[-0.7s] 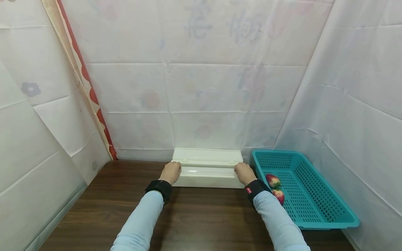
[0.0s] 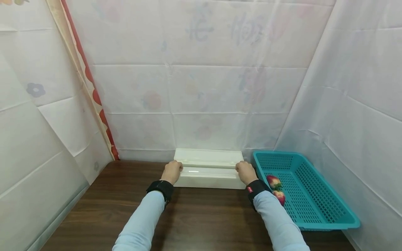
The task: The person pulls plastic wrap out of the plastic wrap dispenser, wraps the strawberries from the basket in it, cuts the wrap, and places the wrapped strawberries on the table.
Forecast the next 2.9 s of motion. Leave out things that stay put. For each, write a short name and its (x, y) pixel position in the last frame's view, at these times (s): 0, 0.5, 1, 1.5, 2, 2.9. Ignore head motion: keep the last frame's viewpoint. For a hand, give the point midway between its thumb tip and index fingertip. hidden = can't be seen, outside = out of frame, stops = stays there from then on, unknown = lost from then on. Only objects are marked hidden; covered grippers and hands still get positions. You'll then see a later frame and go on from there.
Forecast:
clear plastic wrap sheet: (209, 169) (209, 169) (210, 167) (211, 164) (210, 161) (212, 156)
left hand: (176, 170) (177, 168) (175, 165) (175, 160) (175, 153) (175, 140)
right hand: (234, 171) (236, 169) (234, 165) (235, 161) (237, 155) (242, 143)

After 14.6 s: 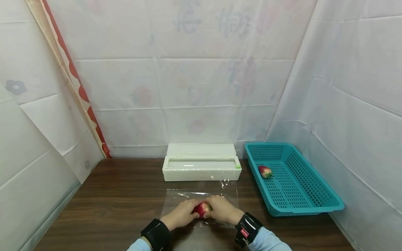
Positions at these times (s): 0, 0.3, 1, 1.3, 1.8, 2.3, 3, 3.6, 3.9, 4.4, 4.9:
left hand: (196, 210) (196, 210) (195, 230) (195, 228) (194, 223) (193, 228) (193, 220) (194, 221) (194, 221) (195, 216) (193, 212)

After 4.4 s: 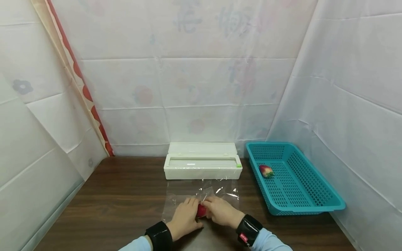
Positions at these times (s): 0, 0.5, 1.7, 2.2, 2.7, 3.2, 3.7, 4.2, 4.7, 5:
red strawberry: (202, 211) (201, 209) (204, 208) (204, 206) (208, 206) stops
left hand: (195, 214) (193, 211) (171, 210) (162, 198) (201, 207) (203, 204) (202, 202) stops
right hand: (199, 211) (198, 211) (199, 205) (201, 204) (201, 202) (204, 197) (220, 208) (231, 202) (226, 194) (206, 202)

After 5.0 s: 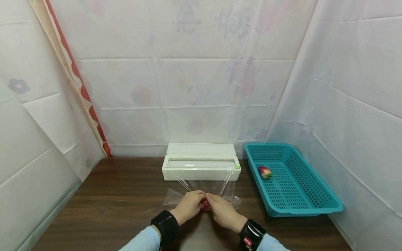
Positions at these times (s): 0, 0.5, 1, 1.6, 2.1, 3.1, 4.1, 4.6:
clear plastic wrap sheet: (202, 189) (203, 187) (203, 186) (203, 184) (202, 184) (202, 183) stops
red strawberry: (205, 204) (205, 200) (205, 197) (206, 195) (205, 196) (203, 192) (204, 188) (204, 186)
left hand: (199, 202) (199, 201) (200, 200) (199, 198) (198, 199) (197, 195) (196, 189) (196, 187)
right hand: (205, 203) (203, 202) (200, 201) (201, 199) (200, 199) (201, 195) (201, 192) (202, 189)

